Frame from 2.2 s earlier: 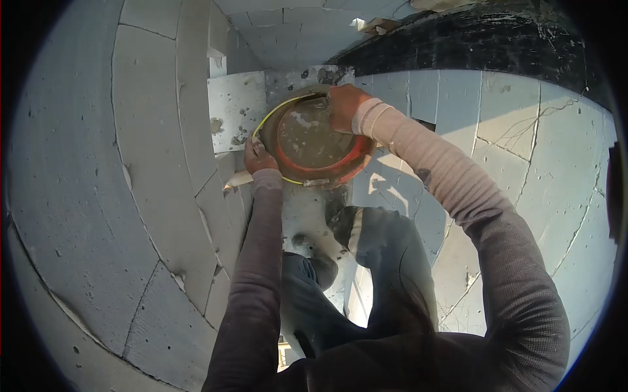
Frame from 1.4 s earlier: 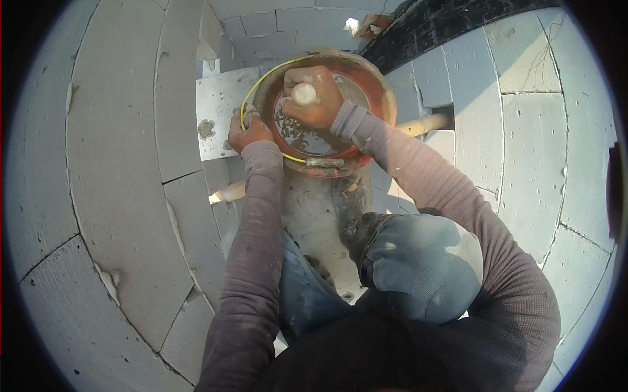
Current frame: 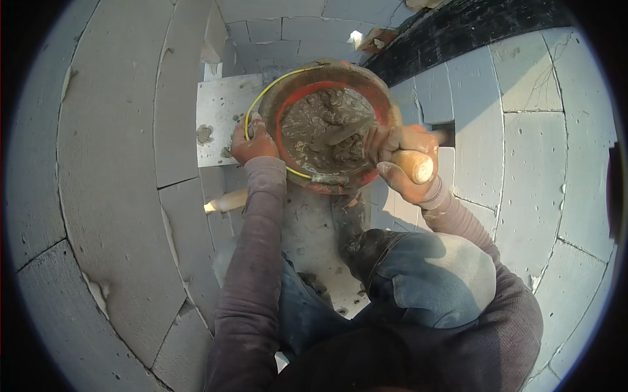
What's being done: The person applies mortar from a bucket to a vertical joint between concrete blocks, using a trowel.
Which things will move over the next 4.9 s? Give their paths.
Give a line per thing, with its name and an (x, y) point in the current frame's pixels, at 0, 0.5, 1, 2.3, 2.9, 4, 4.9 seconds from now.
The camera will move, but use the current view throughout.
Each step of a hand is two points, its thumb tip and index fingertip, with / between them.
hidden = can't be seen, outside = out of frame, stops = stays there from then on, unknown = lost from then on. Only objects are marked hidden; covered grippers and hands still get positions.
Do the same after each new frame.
wooden-handled trowel: (375, 142) (378, 91) (387, 149) (356, 85) (375, 149) (307, 115) (307, 93)
left hand: (258, 116)/(252, 113) (258, 118)/(254, 118) (260, 117)/(257, 114) (260, 116)/(257, 117) (261, 117)/(257, 117) (251, 130)/(256, 137) (250, 127)/(254, 134)
right hand: (386, 164)/(394, 160) (383, 73)/(383, 78) (396, 149)/(401, 155) (369, 73)/(374, 82) (384, 148)/(389, 154) (286, 124)/(293, 121) (300, 73)/(306, 78)

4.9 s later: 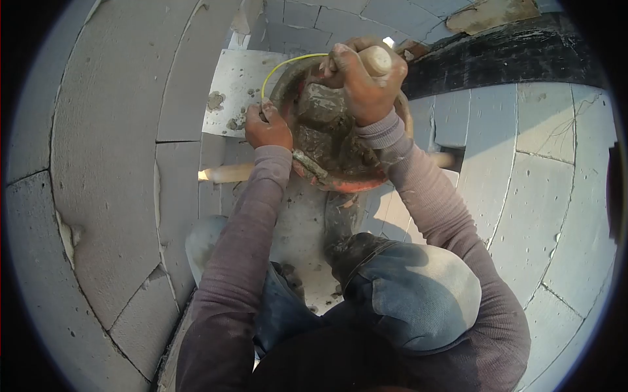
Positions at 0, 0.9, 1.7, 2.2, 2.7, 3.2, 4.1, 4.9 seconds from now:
red mortar bucket with yellow handle: (339, 122) (339, 125) (338, 125) (340, 125) (340, 131) (337, 132) (336, 142) (339, 120)
wooden-handled trowel: (339, 78) (388, 140) (365, 129) (377, 84) (399, 148) (386, 121) (371, 136) (415, 122)
left hand: (267, 102)/(268, 110) (268, 102)/(269, 111) (267, 104)/(269, 110) (268, 103)/(270, 110) (266, 109)/(267, 112) (265, 113)/(269, 119) (270, 112)/(272, 121) (329, 44)/(321, 50)
right hand: (337, 57)/(341, 64) (418, 116)/(424, 120) (383, 119)/(391, 126) (380, 78)/(389, 84) (410, 133)/(412, 143) (405, 100)/(410, 107) (374, 129)/(383, 132) (472, 113)/(467, 117)

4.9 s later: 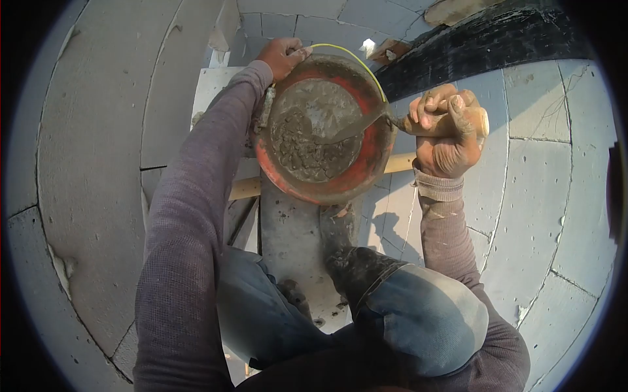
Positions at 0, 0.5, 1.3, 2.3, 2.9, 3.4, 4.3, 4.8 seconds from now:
red mortar bucket with yellow handle: (323, 129) (321, 128) (317, 131) (328, 154) (325, 154) (329, 154) (329, 155) (330, 162)
wooden-handled trowel: (397, 122) (289, 119) (367, 131) (349, 132) (330, 105) (343, 133) (343, 101) (368, 160)
left hand: (305, 52)/(298, 59) (234, 133)/(243, 134) (265, 132)/(258, 138) (274, 139)/(264, 139) (271, 140)/(266, 140) (272, 138)/(264, 141) (273, 143)/(267, 143) (277, 144)/(266, 141)
right hand: (457, 104)/(452, 109) (277, 131)/(286, 126) (391, 127)/(401, 128) (356, 113)/(358, 122) (347, 93)/(350, 100) (334, 117)/(341, 126) (329, 80)/(333, 87) (381, 133)/(382, 142)

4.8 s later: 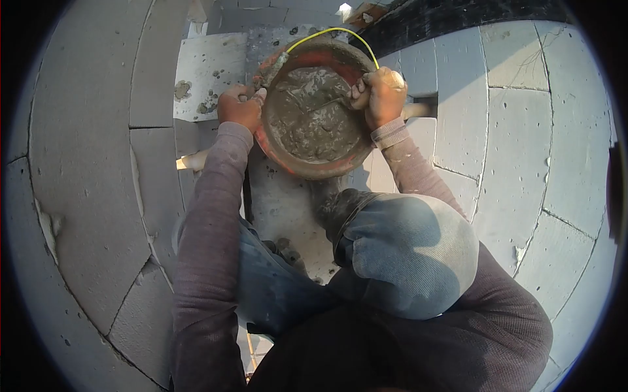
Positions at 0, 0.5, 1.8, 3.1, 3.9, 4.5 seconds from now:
wooden-handled trowel: (353, 98) (309, 57) (340, 77) (320, 101) (334, 68) (349, 80)
right hand: (364, 73)/(366, 80) (298, 62)/(310, 64) (333, 58)/(336, 66) (320, 119)/(328, 110) (322, 59)/(325, 58) (357, 59)/(363, 64)

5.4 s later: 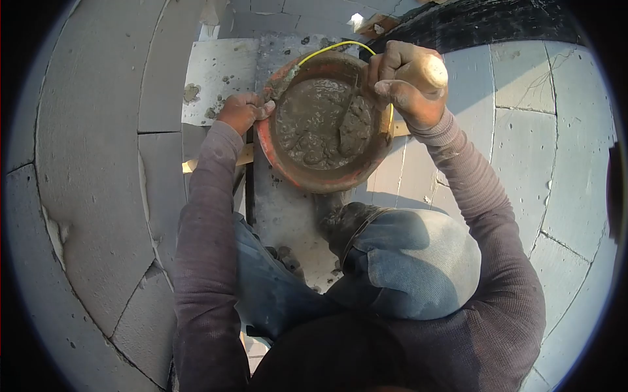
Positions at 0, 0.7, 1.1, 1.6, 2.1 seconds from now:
wooden-handled trowel: (378, 93) (336, 123) (316, 73) (369, 110) (324, 80)
right hand: (380, 89)/(389, 88) (339, 137)/(344, 130) (313, 84)/(317, 78) (376, 98)/(378, 103) (330, 74)/(334, 77)

